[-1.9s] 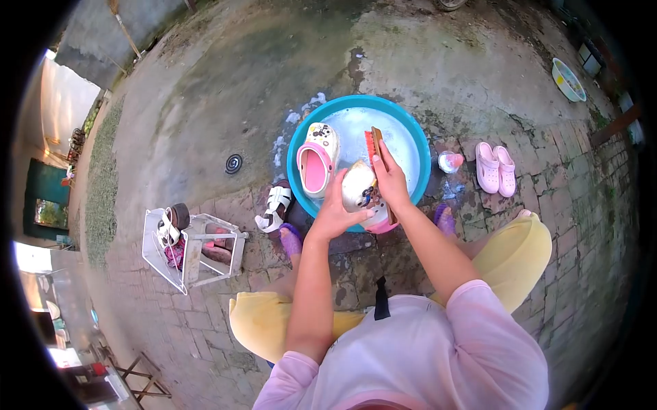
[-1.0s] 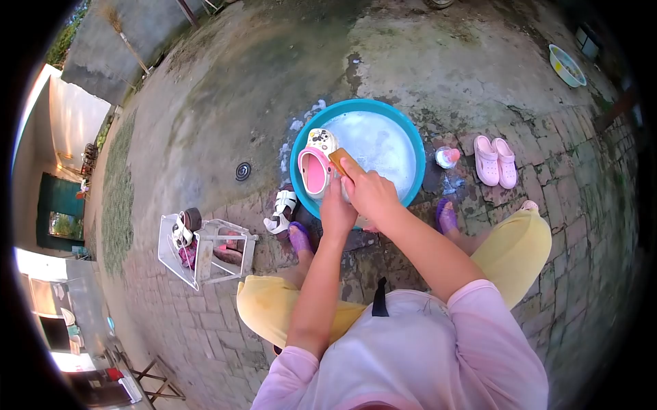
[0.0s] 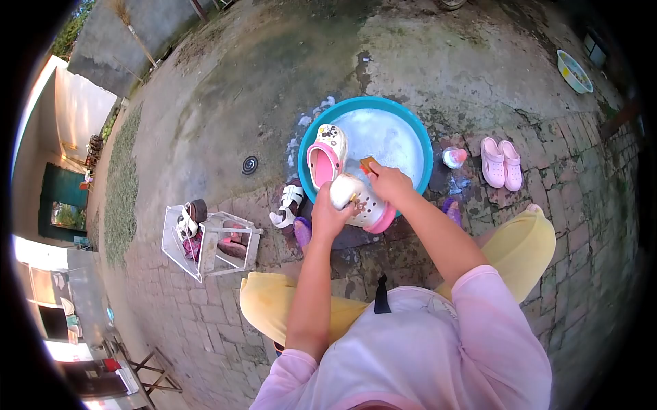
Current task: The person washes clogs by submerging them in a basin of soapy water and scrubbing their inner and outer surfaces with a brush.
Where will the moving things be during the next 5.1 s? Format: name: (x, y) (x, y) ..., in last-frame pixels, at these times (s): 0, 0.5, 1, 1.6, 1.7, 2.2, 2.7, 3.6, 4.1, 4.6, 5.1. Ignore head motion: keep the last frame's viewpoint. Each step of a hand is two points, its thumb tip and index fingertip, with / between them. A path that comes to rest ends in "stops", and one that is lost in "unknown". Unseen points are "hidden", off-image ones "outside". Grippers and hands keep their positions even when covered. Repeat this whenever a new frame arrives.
white clog with pink strap: (361, 203) (353, 206) (348, 213) (352, 203) (362, 202) (365, 190) (370, 183) stops
wooden scrub brush with red bristles: (373, 172) (356, 181) (365, 196) (367, 197) (342, 214) (369, 186) (359, 191) (361, 184) (351, 203) (371, 173) (372, 172)
left hand: (352, 203)/(333, 183) (347, 206)/(329, 183) (338, 226)/(325, 196) (341, 221)/(327, 201) (346, 224)/(327, 204) (356, 217)/(337, 202) (358, 210)/(341, 200) stops
right hand: (369, 175)/(368, 162) (356, 184)/(355, 171) (364, 203)/(363, 189) (362, 208)/(360, 196) (350, 219)/(346, 205) (367, 198)/(366, 187) (363, 202)/(361, 188) (362, 197)/(359, 181) (355, 210)/(351, 196) (370, 185)/(369, 172) (373, 185)/(372, 171)

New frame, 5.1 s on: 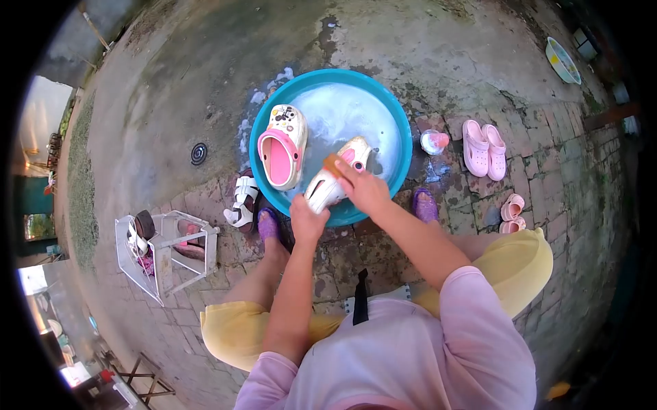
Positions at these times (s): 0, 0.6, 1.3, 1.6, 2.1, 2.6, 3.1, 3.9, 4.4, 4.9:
white clog with pink strap: (337, 175) (337, 187) (336, 192) (333, 190) (338, 186) (336, 188) (336, 180) stops
wooden scrub brush with red bristles: (340, 170) (333, 198) (352, 164) (346, 178) (331, 202) (347, 156) (435, 149) (433, 157) (385, 161) (378, 164)
left hand: (325, 212)/(304, 197) (335, 219)/(311, 194) (337, 218)/(311, 198) (338, 217)/(312, 197) (336, 212)/(310, 194) (338, 213)/(311, 192) (337, 208)/(310, 190) stops
right hand: (342, 186)/(339, 168) (343, 202)/(339, 184) (345, 185)/(348, 168) (343, 196)/(346, 175) (332, 205)/(336, 184) (346, 164)/(348, 147) (429, 152)/(439, 139) (440, 139)/(426, 143) (378, 144)/(372, 149) (370, 148)/(364, 159)

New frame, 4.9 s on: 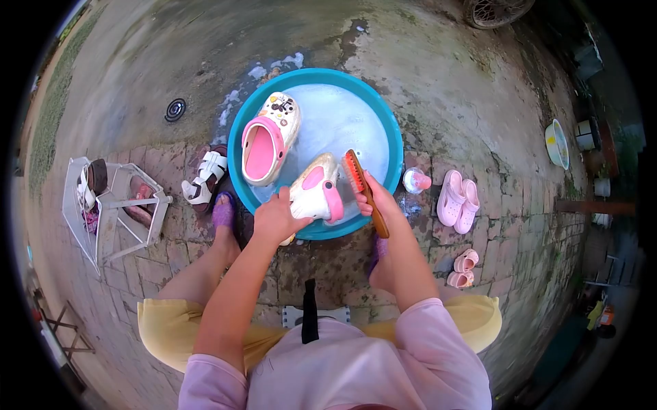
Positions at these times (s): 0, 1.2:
wooden scrub brush with red bristles: (365, 193) (319, 193)
right hand: (363, 174)/(353, 182) (316, 202)/(324, 177)

